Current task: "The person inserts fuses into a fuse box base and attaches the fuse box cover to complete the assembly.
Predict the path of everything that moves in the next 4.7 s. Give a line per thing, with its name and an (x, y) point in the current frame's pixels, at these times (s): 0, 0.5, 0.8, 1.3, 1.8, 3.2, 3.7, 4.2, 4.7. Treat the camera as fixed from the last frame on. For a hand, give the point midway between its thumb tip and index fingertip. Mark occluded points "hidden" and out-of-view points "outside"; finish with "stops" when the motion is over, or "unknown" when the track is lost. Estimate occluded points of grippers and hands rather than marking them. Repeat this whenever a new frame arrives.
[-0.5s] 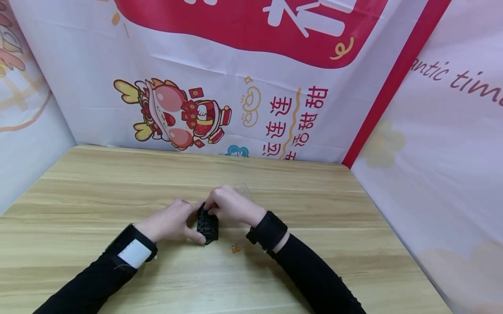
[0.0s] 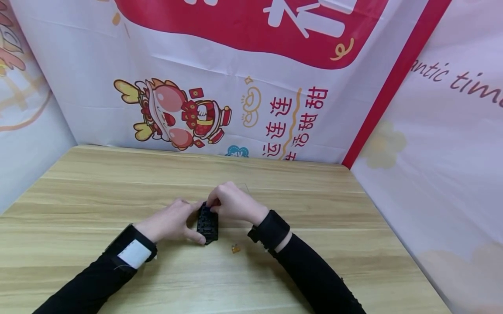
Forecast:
right hand: (206, 207) (208, 205) (210, 204) (210, 205) (212, 205) (216, 202) (219, 207) (224, 219) (229, 227)

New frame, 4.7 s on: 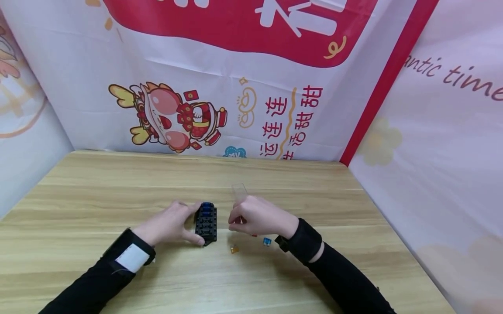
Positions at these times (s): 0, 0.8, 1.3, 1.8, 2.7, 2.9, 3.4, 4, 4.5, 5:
right hand: (226, 227) (229, 243) (231, 250) stops

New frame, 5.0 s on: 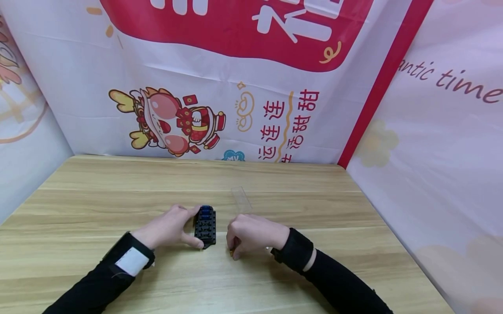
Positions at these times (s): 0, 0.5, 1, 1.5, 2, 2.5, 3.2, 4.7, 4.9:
orange blade fuse: (231, 253) (230, 252) hidden hidden hidden hidden (225, 240) (222, 225) (221, 223)
right hand: (229, 254) (228, 252) (227, 250) (227, 248) (228, 245) (225, 240) (224, 238) (220, 223) (219, 221)

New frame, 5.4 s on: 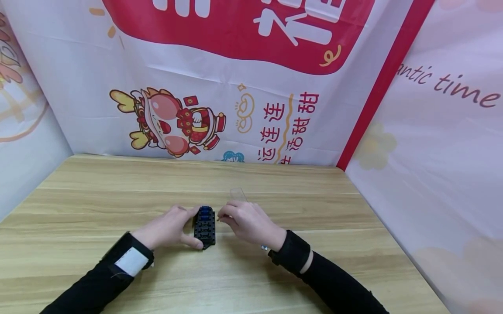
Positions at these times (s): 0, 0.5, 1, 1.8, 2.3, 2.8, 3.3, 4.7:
orange blade fuse: (219, 219) (217, 217) (208, 220) (203, 220) (203, 220) (202, 220) (202, 221) hidden
right hand: (216, 219) (212, 218) (205, 221) (200, 220) stops

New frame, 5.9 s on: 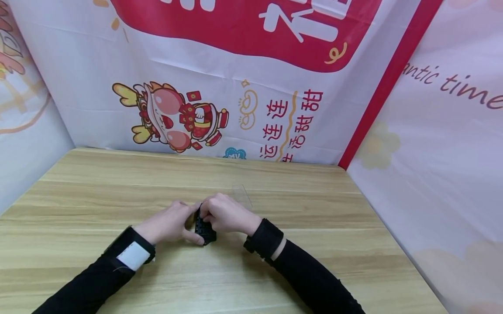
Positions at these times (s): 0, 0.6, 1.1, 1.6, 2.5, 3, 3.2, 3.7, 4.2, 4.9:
right hand: (202, 218) (202, 220) (202, 220) (206, 219) (205, 220) (204, 221) (204, 221) (207, 221) (205, 220) (209, 209)

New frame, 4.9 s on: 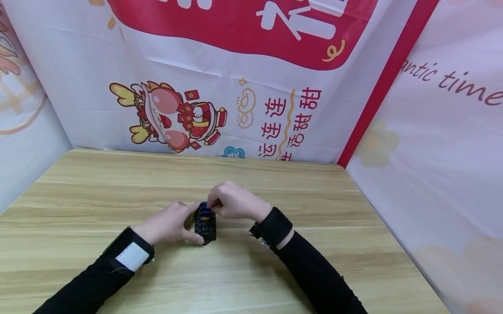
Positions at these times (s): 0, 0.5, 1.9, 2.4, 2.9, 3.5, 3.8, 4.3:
right hand: (208, 209) (209, 206) (210, 207) (219, 202) (223, 201) (246, 208) (253, 211) (261, 221)

